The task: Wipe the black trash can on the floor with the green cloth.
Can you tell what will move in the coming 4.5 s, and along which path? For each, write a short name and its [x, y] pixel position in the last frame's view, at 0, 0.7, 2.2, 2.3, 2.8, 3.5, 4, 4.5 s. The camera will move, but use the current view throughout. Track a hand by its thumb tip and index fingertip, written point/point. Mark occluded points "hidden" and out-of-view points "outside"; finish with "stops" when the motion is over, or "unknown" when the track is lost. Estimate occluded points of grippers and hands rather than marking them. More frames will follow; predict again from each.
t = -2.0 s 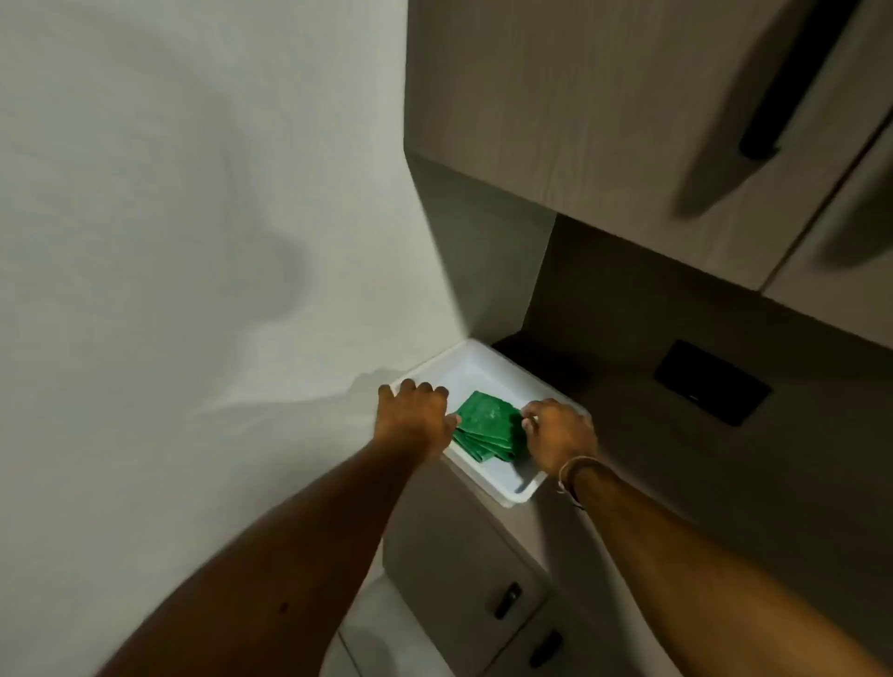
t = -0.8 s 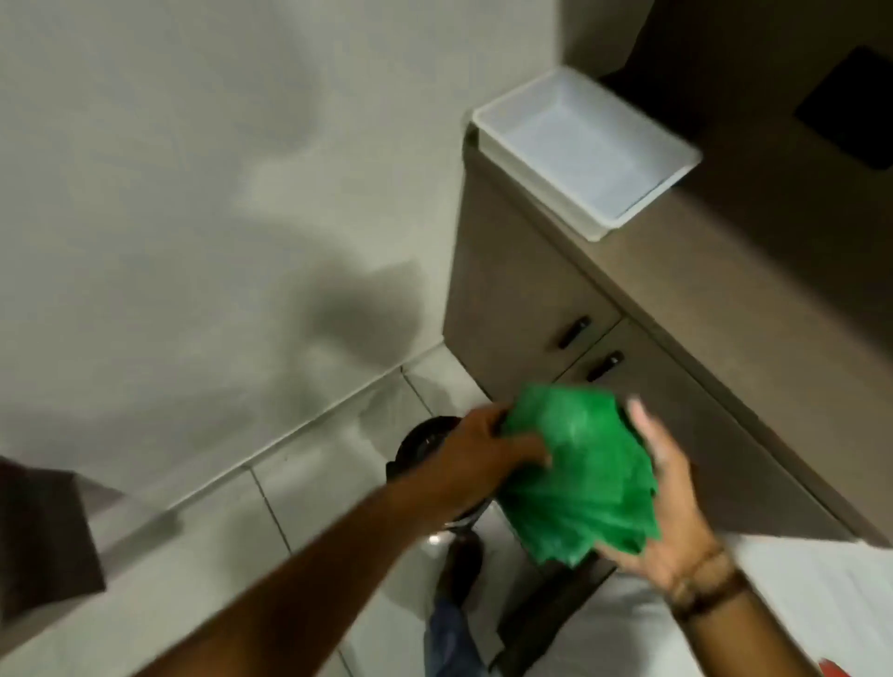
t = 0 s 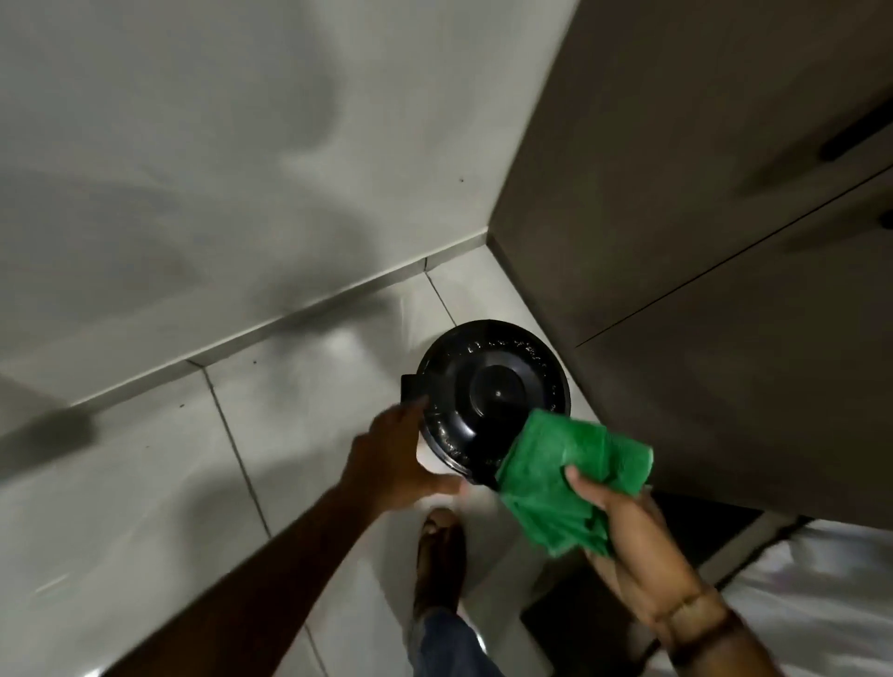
green cloth: [569, 477] [455, 353] [509, 473] [500, 480] [540, 473] [492, 378] [473, 404] [526, 431]
left hand: [478, 490]/[433, 397] [476, 460]/[420, 362] [476, 471]/[429, 365] [477, 469]/[426, 364] [474, 473]/[424, 363] stops
right hand: [566, 481]/[558, 455] [447, 387]/[433, 347] [489, 490]/[510, 453] [481, 497]/[498, 458] [552, 461]/[543, 444] [487, 386]/[488, 387] [473, 413]/[470, 415] [527, 442]/[516, 428]

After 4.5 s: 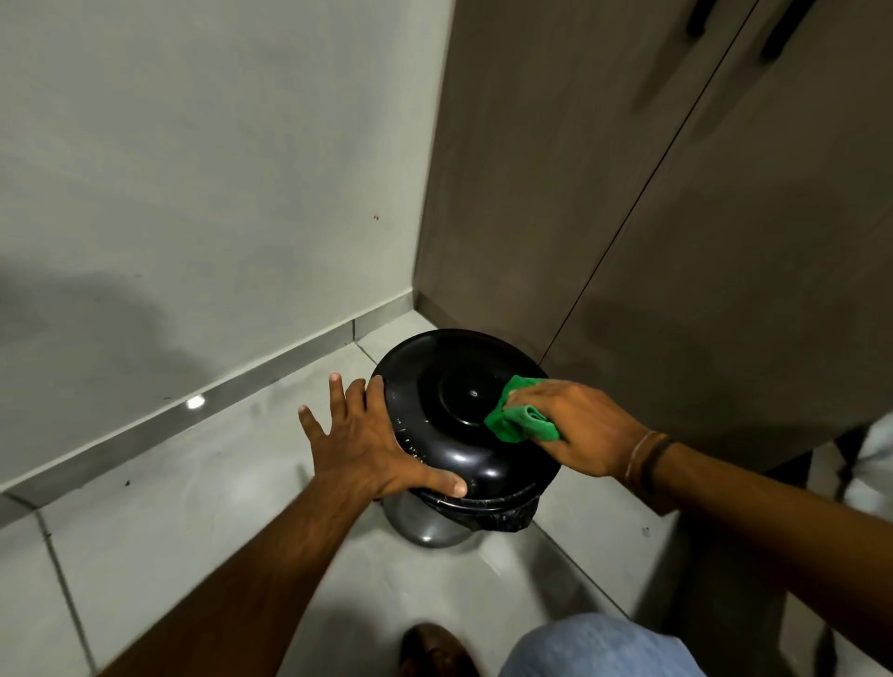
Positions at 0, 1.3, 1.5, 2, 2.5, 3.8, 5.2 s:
green cloth: [522, 412] [409, 379] [410, 403] [437, 455] [509, 489] [461, 393] [561, 396]
left hand: [465, 484]/[376, 372] [382, 468]/[392, 355] [383, 467]/[395, 346] [383, 467]/[394, 347] [384, 461]/[395, 348] [413, 473]/[397, 345] [422, 468]/[392, 349]
right hand: [528, 424]/[508, 415] [400, 426]/[373, 381] [401, 452]/[372, 410] [432, 518]/[398, 464] [517, 535]/[471, 494] [432, 424]/[422, 373] [551, 408]/[561, 399]

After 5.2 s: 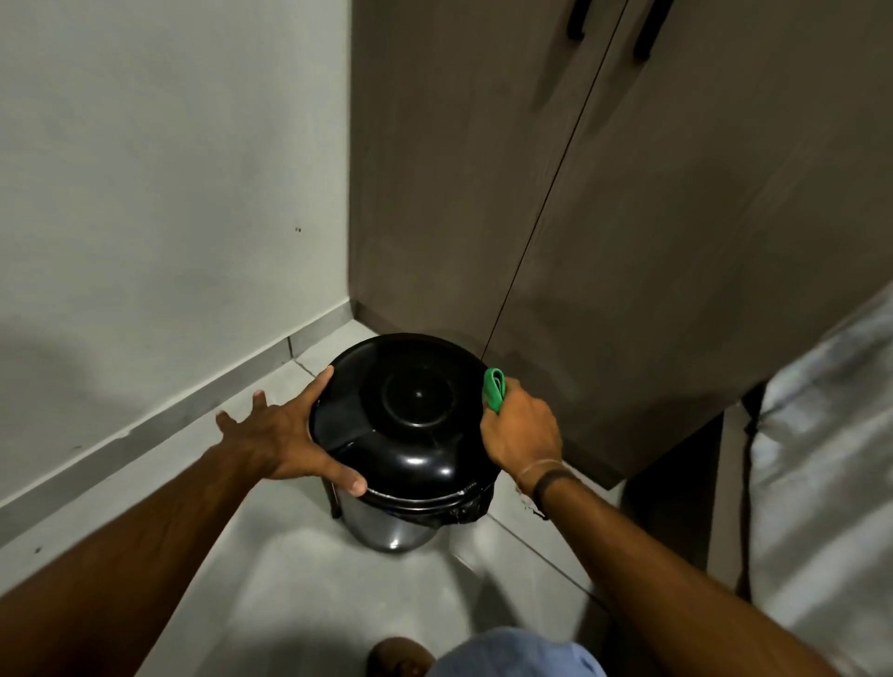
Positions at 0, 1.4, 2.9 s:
green cloth: [495, 392] [311, 462] [468, 447]
left hand: [362, 484]/[323, 365] [313, 466]/[315, 374] [358, 504]/[338, 374]
right hand: [486, 406]/[496, 395] [317, 498]/[338, 448] [452, 488]/[428, 425]

